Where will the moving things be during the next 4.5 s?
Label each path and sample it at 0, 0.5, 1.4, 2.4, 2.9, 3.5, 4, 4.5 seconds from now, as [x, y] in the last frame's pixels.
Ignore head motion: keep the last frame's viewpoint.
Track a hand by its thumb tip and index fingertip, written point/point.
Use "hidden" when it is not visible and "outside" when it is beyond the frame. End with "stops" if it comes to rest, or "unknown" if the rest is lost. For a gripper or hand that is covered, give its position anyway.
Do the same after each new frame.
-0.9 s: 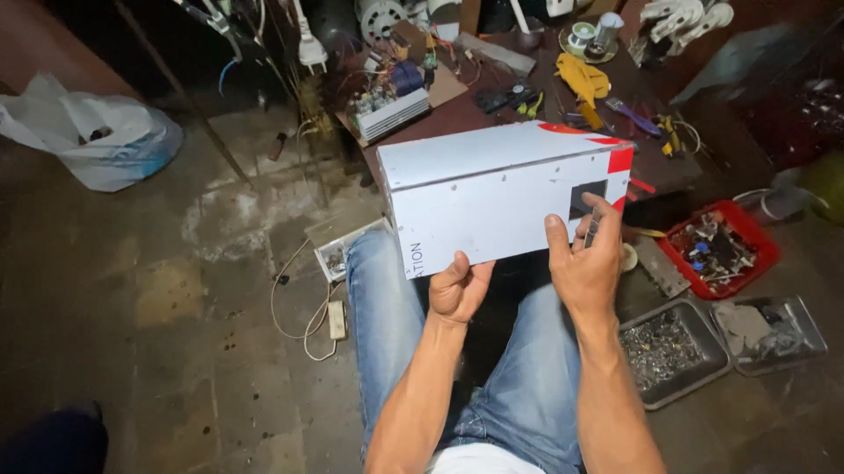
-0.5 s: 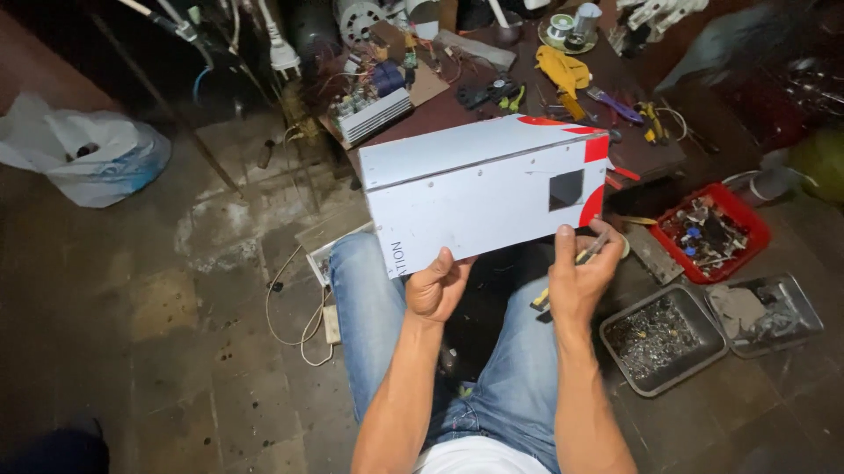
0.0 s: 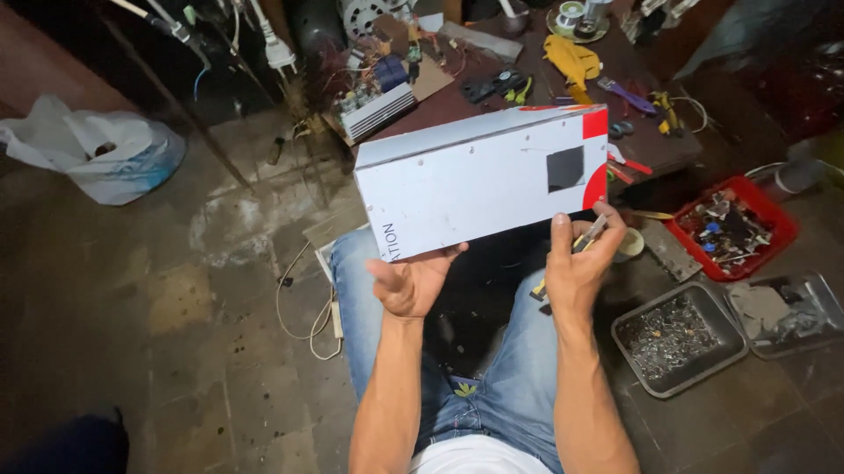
yellow utility knife: [570, 257] [557, 279] [432, 255] [420, 249] stops
left hand: [370, 266]/[400, 194] [360, 249]/[398, 204] [363, 243]/[409, 207] [377, 249]/[411, 216] [377, 248]/[412, 216] [376, 249]/[408, 214] [376, 249]/[411, 217] [377, 249]/[421, 219]
right hand: [564, 218]/[598, 207] [574, 240]/[573, 227] [428, 255]/[429, 229] [409, 253]/[419, 224] stops

